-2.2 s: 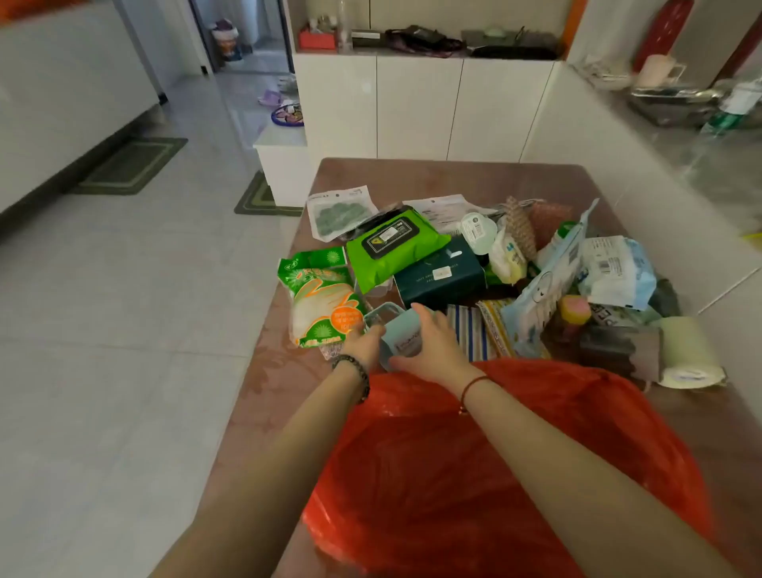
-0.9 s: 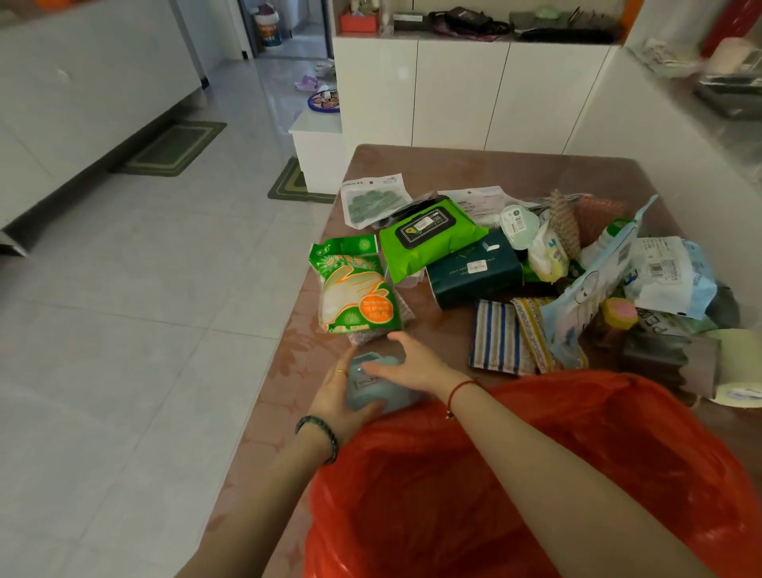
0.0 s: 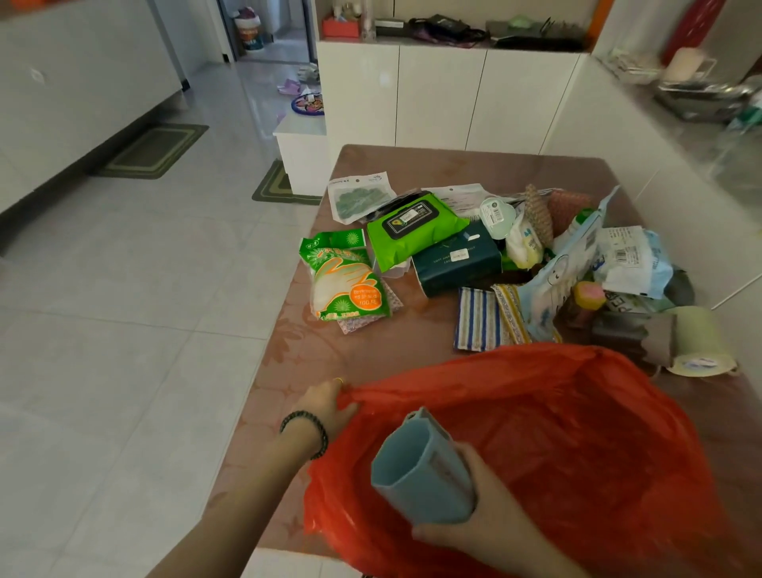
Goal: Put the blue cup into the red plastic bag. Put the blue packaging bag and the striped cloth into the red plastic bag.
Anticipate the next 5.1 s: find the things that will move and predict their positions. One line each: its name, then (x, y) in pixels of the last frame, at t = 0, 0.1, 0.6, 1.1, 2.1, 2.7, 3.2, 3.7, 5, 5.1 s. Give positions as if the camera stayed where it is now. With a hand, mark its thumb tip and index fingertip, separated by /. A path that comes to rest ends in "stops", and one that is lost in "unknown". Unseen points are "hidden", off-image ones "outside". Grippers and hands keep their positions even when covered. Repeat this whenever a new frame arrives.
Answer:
light blue cup: (423, 472) (413, 456) (379, 392) (392, 405) stops
red plastic bag: (518, 465) (515, 460) (494, 438) (473, 424) (473, 424) (473, 424) (473, 424) (473, 424) (478, 433) (477, 434)
blue disposable glove package: (566, 269) (566, 269) (566, 269) (582, 237) (482, 268) (418, 306) (427, 290) (417, 304) (480, 459) (477, 459)
yellow striped cloth: (511, 313) (511, 313) (511, 313) (511, 313) (511, 313) (542, 296) (424, 313) (411, 328) (438, 421) (433, 420)
blue striped cloth: (479, 319) (479, 319) (479, 319) (479, 319) (479, 319) (479, 319) (481, 311) (531, 286) (476, 413) (472, 413)
left hand: (357, 398)/(351, 382) (361, 384)/(351, 368) (368, 345)/(366, 338) (477, 309)/(467, 286) (454, 272)/(481, 261) (413, 305)/(402, 308) (442, 287)/(416, 284) (422, 304)/(405, 300) (404, 333)/(411, 327) (410, 347)/(416, 331)
right hand: (413, 558)/(422, 447) (388, 518)/(423, 434) (366, 405)/(407, 382) (523, 258)/(580, 246) (590, 289)/(581, 279) (545, 279)/(552, 284) (505, 285)/(508, 275) (549, 265)/(549, 265) (477, 402)/(491, 380) (473, 398)/(496, 379)

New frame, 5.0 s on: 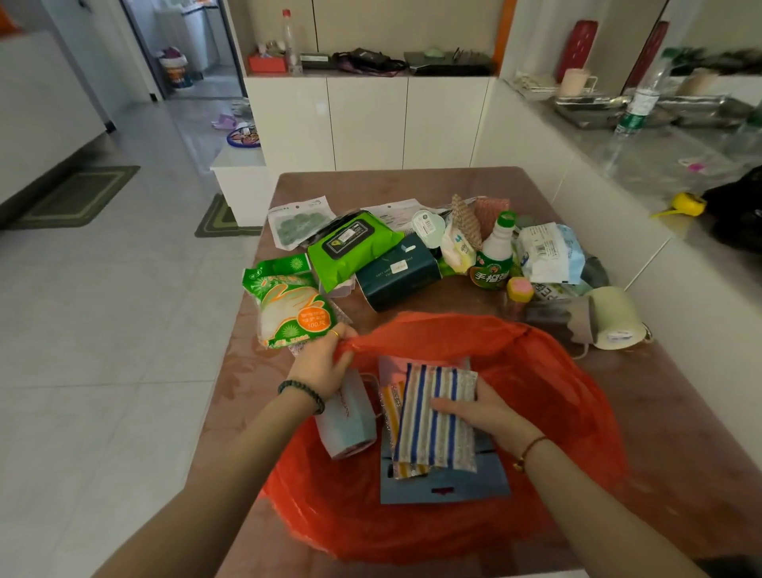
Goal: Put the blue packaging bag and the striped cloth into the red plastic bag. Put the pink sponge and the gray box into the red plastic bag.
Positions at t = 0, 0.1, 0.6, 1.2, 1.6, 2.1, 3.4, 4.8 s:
red plastic bag: (443, 436) (441, 438) (414, 411) (414, 411) (414, 411) (414, 411) (414, 411) hidden
blue disposable glove package: (441, 459) (438, 460) (432, 453) (460, 471) stops
blue striped cloth: (437, 416) (433, 417) (422, 421) (419, 402) stops
tan woven sponge: (466, 220) (466, 220) (466, 220) (451, 224) (451, 203) (447, 233) (486, 397) (470, 394)
pink sponge: (492, 212) (492, 212) (492, 212) (492, 212) (492, 212) (507, 201) (512, 395) (506, 390)
gray translucent cup: (560, 319) (560, 319) (560, 319) (560, 319) (560, 319) (560, 319) (560, 319) (341, 476)
left hand: (351, 348)/(357, 341) (358, 361)/(362, 344) (429, 394)/(407, 359) (460, 227)/(448, 226) (463, 183)/(481, 195) (453, 208)/(461, 212) (520, 358)/(466, 343) unknown
right hand: (428, 403)/(441, 381) (425, 401)/(446, 379) (425, 402)/(425, 368) (458, 229)/(452, 198) (469, 213)/(460, 198) (521, 195)/(517, 193) (539, 344)/(547, 328) (344, 440)/(346, 471)

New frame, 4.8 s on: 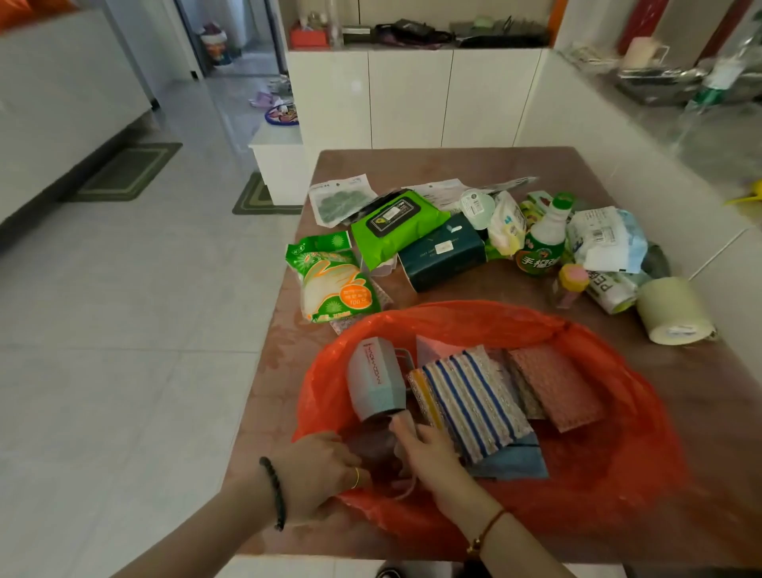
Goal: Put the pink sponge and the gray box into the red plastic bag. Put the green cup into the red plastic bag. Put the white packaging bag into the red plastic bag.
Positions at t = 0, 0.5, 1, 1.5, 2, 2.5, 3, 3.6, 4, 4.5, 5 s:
red plastic bag: hidden (466, 386) (466, 386) (466, 386) (466, 416) (463, 413) (461, 383) (461, 383) (461, 383) (461, 383) (462, 414)
pale green cup: (674, 311) (674, 311) (674, 306) (697, 316) (570, 420) (589, 412) (573, 467) stops
white and blue wipes pack: (606, 240) (606, 240) (606, 240) (606, 240) (606, 240) (606, 240) (606, 240) (610, 236) (644, 220) (502, 391) (550, 378)
right hand: (388, 416)/(389, 446) (539, 362)/(535, 359) (659, 318)/(701, 300) (701, 320)/(737, 282) (647, 420)/(642, 356) (659, 414)/(648, 375) (638, 262)/(656, 254) (630, 224)/(628, 232) (686, 205)/(689, 230) (532, 346)/(526, 344) (606, 308)/(592, 291)

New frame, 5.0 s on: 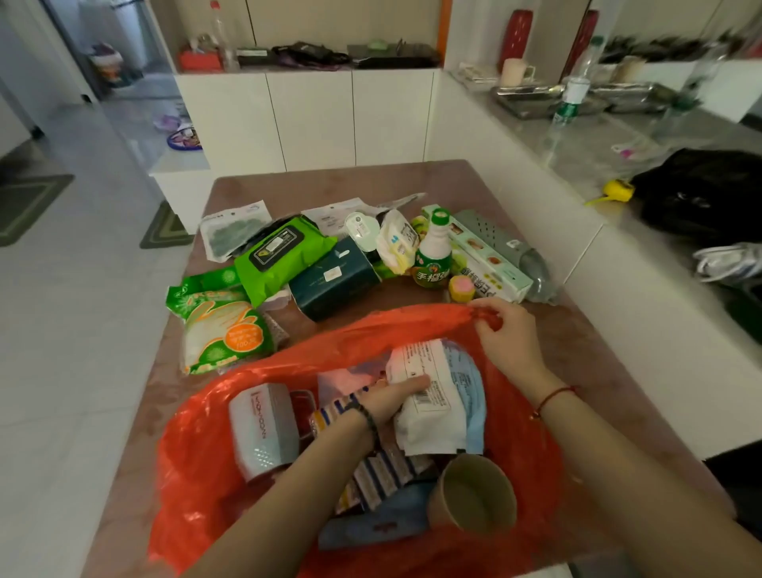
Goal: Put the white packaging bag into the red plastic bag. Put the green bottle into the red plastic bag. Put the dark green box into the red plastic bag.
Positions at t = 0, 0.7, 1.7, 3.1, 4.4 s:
red plastic bag: (363, 447) (366, 423) (384, 415) (367, 407) (372, 446)
white and blue wipes pack: (437, 397) (446, 389) (449, 374) stops
green and white bottle: (433, 250) (433, 250) (449, 218) (338, 354) (338, 354)
dark green tissue box: (335, 280) (335, 280) (335, 280) (337, 275) (358, 425)
left hand: (433, 384)/(431, 391) (439, 350)/(419, 369) (352, 306)/(352, 285) (319, 314)/(320, 305) (275, 344)/(269, 350)
right hand: (478, 320)/(465, 305) (474, 303)/(470, 297) (477, 187)/(484, 167) (353, 252)/(373, 255) (329, 376)/(325, 389)

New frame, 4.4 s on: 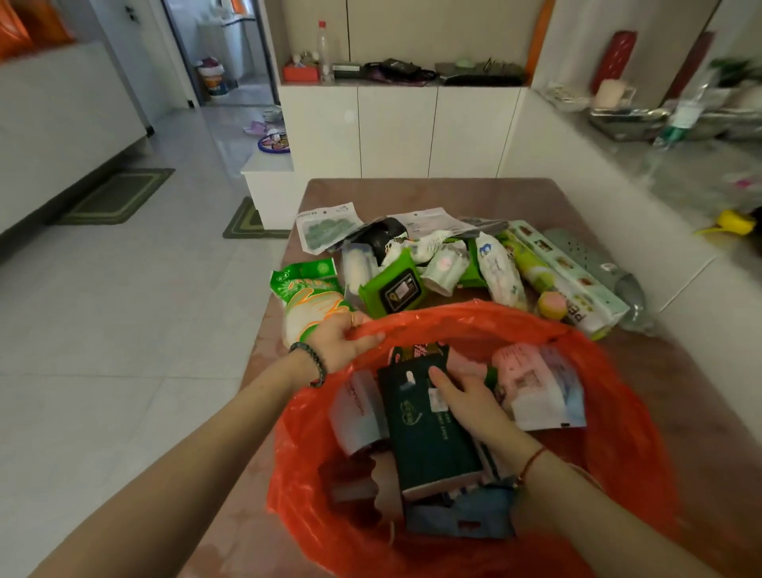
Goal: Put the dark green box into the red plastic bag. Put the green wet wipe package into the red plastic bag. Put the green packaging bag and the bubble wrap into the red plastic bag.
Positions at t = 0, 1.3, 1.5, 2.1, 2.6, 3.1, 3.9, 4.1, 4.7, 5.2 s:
red plastic bag: (470, 441) (431, 338) (431, 338) (456, 443) (467, 438) (431, 418) stops
large green wet wipe pack: (394, 287) (383, 239) (389, 227) (506, 365) (485, 411) stops
green and orange glove package: (311, 300) (311, 300) (311, 300) (311, 300) (311, 300) (317, 303) (311, 312) (316, 299) (368, 184) (496, 314)
silvery bubble-textured pad: (390, 319) (390, 319) (390, 319) (390, 319) (390, 319) (390, 319) (390, 319) (316, 324) (337, 279) (326, 361)
left hand: (386, 331)/(381, 335) (398, 253)/(388, 236) (402, 223)/(396, 221) (387, 355)/(376, 317) (364, 295)/(367, 304) (317, 283)/(318, 293) (292, 307)/(287, 309) (269, 302)/(300, 312) (324, 247)/(334, 243) (313, 339)/(331, 335)
right hand: (429, 369)/(421, 381) (390, 201)/(403, 204) (390, 194)/(392, 191) (492, 345)/(491, 345) (470, 390)/(489, 377) (406, 262)/(404, 254) (324, 314)/(329, 312) (332, 300)/(335, 291) (382, 225)/(392, 201) (507, 307)/(506, 293)

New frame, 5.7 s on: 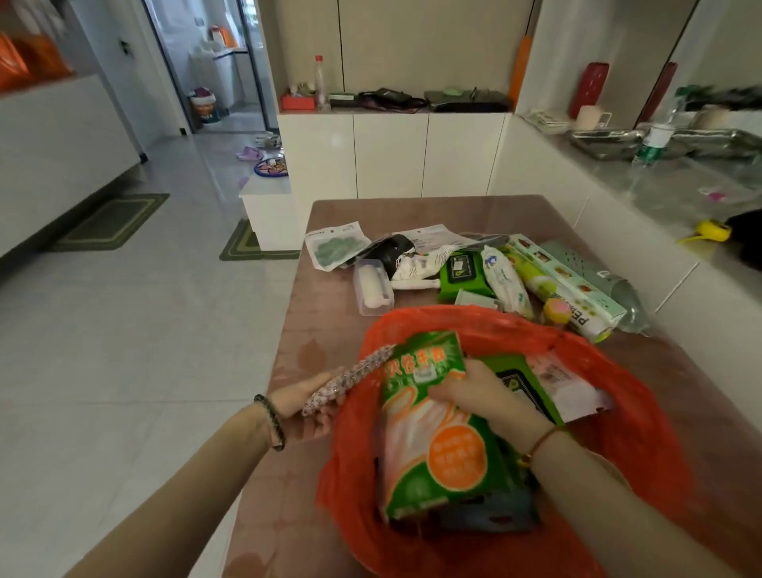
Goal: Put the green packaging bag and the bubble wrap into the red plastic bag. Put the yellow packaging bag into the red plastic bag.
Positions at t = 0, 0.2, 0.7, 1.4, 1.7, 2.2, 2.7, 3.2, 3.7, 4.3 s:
red plastic bag: (500, 443) (500, 443) (500, 443) (487, 439) (477, 440) (462, 413) stops
green and orange glove package: (433, 425) (393, 410) (416, 433) stops
silvery bubble-textured pad: (348, 380) (319, 360) (470, 377) (512, 508) (523, 514) (533, 481) (533, 481) (533, 481) (533, 481) hidden
yellow and white baby wipes pack: (506, 281) (506, 281) (506, 281) (506, 281) (506, 281) (506, 281) (500, 278) (495, 262) (521, 408) (460, 410)
left hand: (339, 373)/(341, 390) (312, 372)/(323, 379) (445, 340)/(437, 328) outside/(541, 554) (526, 552)/(535, 536) (482, 295)/(495, 293) (487, 253)/(486, 259) (543, 229)/(516, 228) (497, 312)/(473, 281) (467, 283)/(463, 271)
right hand: (431, 395)/(425, 383) (389, 383)/(390, 366) (469, 354)/(467, 321) (511, 514)/(518, 497) (511, 521)/(497, 491) (540, 307)/(548, 292) (519, 285)/(518, 288) (531, 267)/(535, 274) (543, 374)/(527, 361) (540, 300)/(533, 302)

